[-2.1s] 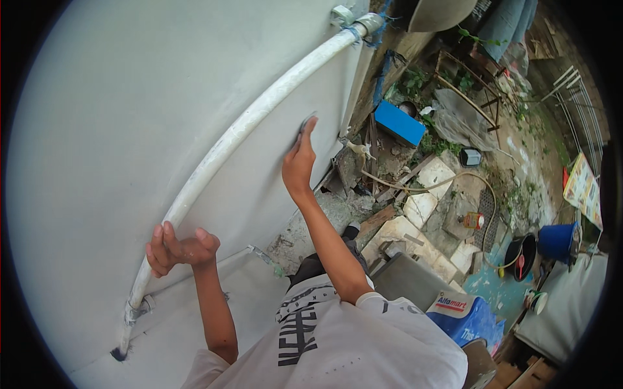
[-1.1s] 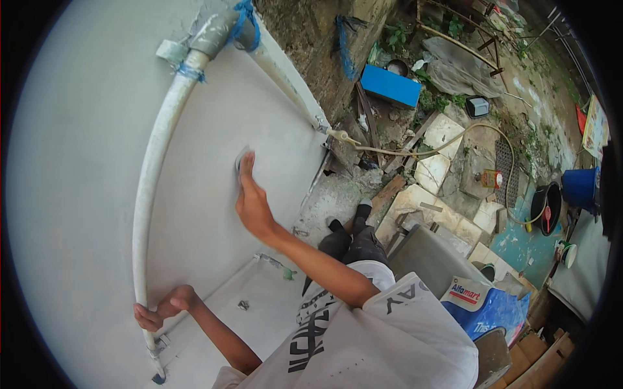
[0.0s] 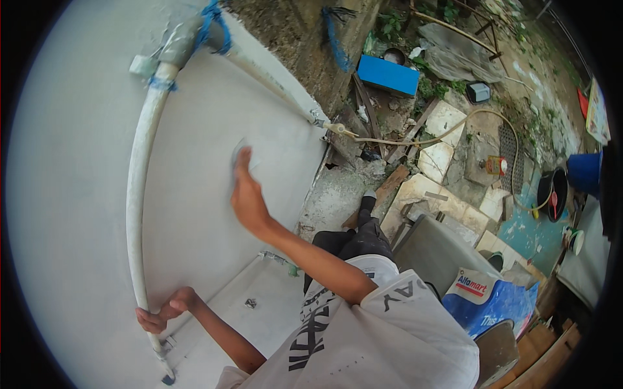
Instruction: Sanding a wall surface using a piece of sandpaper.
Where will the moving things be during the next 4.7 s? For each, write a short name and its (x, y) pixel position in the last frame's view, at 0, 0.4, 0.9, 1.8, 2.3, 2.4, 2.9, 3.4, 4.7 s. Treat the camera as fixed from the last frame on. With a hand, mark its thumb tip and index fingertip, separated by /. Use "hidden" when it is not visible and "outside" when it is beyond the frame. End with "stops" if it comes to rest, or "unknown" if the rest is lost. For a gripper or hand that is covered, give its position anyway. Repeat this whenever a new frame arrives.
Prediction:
small gray piece of sandpaper: (240, 152) (229, 158) (223, 159) (257, 143) (266, 135) (236, 152) (247, 140) (249, 137) (238, 158)
left hand: (165, 304)/(134, 309) (164, 308)/(133, 314) (168, 309)/(136, 315) (163, 303)/(134, 308) (165, 304)/(136, 308) (160, 307)/(132, 311) (162, 306)/(134, 310) (160, 305)/(133, 309) (166, 296)/(141, 294)
right hand: (241, 179)/(247, 150) (237, 192)/(236, 152) (241, 192)/(227, 153) (258, 176)/(258, 136) (264, 167)/(268, 129) (248, 182)/(237, 144) (256, 170)/(255, 131) (239, 155)/(252, 132) (235, 175)/(238, 157)

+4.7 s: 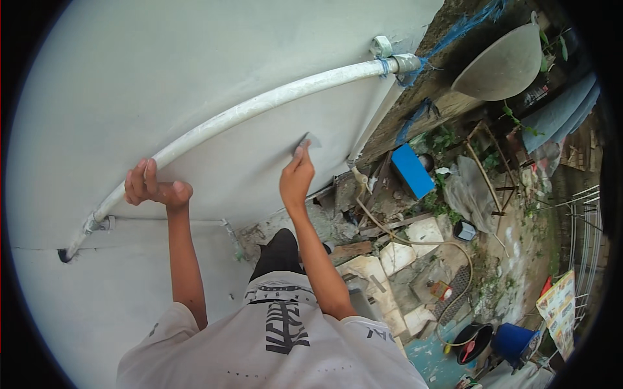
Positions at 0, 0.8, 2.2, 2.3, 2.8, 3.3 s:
small gray piece of sandpaper: (309, 141) (322, 138) (309, 134) (309, 131) (322, 133) (322, 138)
left hand: (173, 181)/(151, 157) (185, 182)/(168, 157) (168, 180)/(154, 168) (162, 181)/(143, 161) (175, 183)/(156, 163) (182, 176)/(164, 156)
right hand: (299, 149)/(307, 140) (317, 148)/(325, 137) (302, 137)/(311, 131) (303, 138)/(315, 129) (298, 149)/(319, 131) (306, 149)/(324, 135)

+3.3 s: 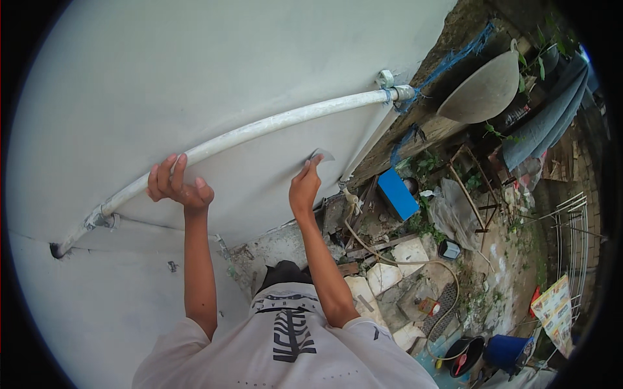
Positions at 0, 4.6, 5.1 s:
left hand: (197, 178)/(182, 156) (241, 191)/(194, 167) (217, 187)/(184, 174)

